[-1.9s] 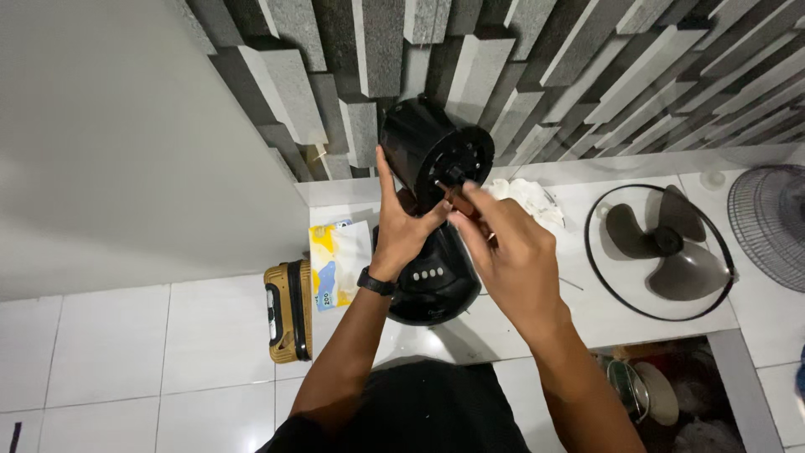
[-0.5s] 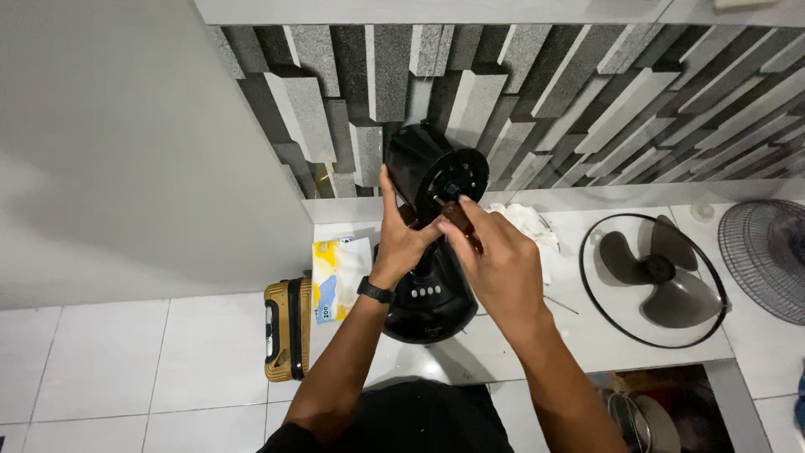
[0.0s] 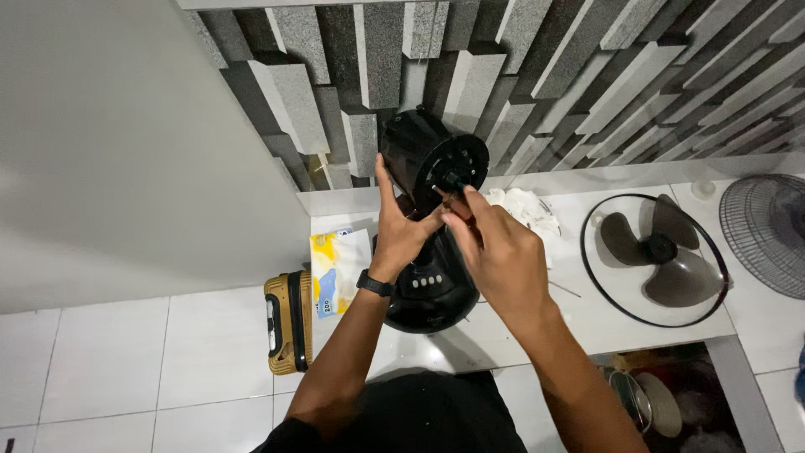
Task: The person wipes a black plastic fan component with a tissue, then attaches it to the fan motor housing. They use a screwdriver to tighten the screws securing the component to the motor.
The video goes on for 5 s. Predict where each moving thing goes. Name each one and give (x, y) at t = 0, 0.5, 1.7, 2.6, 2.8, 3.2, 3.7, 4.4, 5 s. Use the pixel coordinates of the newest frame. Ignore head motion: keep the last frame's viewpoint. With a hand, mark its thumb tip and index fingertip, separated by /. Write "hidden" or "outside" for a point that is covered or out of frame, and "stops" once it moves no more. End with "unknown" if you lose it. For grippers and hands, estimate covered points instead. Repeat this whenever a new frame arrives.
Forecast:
black fan motor housing: (431, 157) (422, 161) (427, 163) (434, 166) (434, 167) (449, 163) (447, 179) (471, 182) (456, 174)
brown-handled screwdriver: (458, 205) (441, 208) (445, 205) (464, 221) (468, 235) (470, 242) (469, 244) (521, 277) (480, 260)
left hand: (448, 209)/(379, 151) (441, 211)/(368, 154) (414, 198)/(361, 156) (395, 178)/(396, 145) (391, 170)/(394, 143) (382, 141)/(430, 131) (383, 151)/(423, 141) (417, 149)/(426, 123) (457, 236)/(470, 161)
right hand: (447, 220)/(469, 192) (428, 221)/(452, 195) (433, 217)/(457, 187) (443, 227)/(462, 212) (457, 246)/(474, 231) (439, 239)/(464, 239) (447, 242)/(456, 238) (507, 282)/(524, 259) (470, 266)/(484, 242)

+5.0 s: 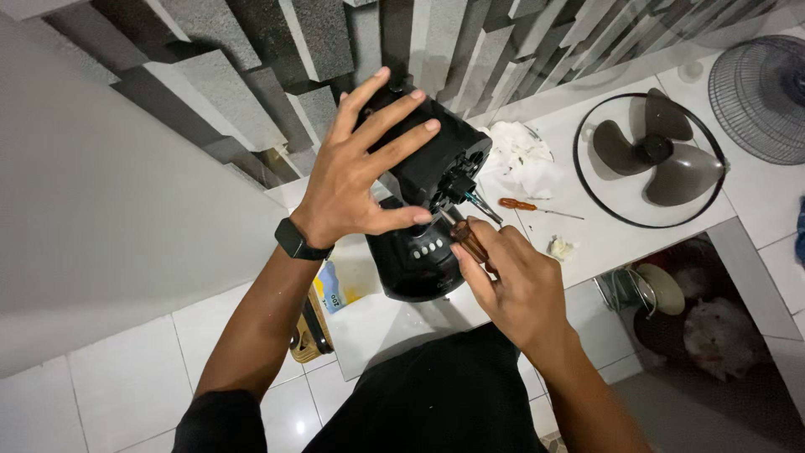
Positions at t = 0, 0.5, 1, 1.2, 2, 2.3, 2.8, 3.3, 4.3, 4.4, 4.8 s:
brown-handled screwdriver: (468, 240) (462, 234) (456, 226) (463, 230) (457, 231) (448, 233) (465, 236) (464, 235) (463, 240) (463, 238) (460, 232)
left hand: (437, 219)/(436, 129) (426, 211)/(430, 129) (425, 215)/(427, 130) (425, 214)/(425, 128) (425, 218)/(428, 131) (426, 220)/(432, 133) (424, 221)/(428, 135) (425, 229)/(430, 136) stops
right hand: (458, 248)/(469, 220) (453, 246)/(463, 218) (454, 233)/(450, 226) (448, 245)/(464, 214) (446, 240)/(463, 228) (456, 233)/(438, 261) (457, 249)/(463, 225) (456, 247)/(469, 231) (452, 249)/(466, 239) (454, 246)/(468, 238) (464, 234)/(456, 243)

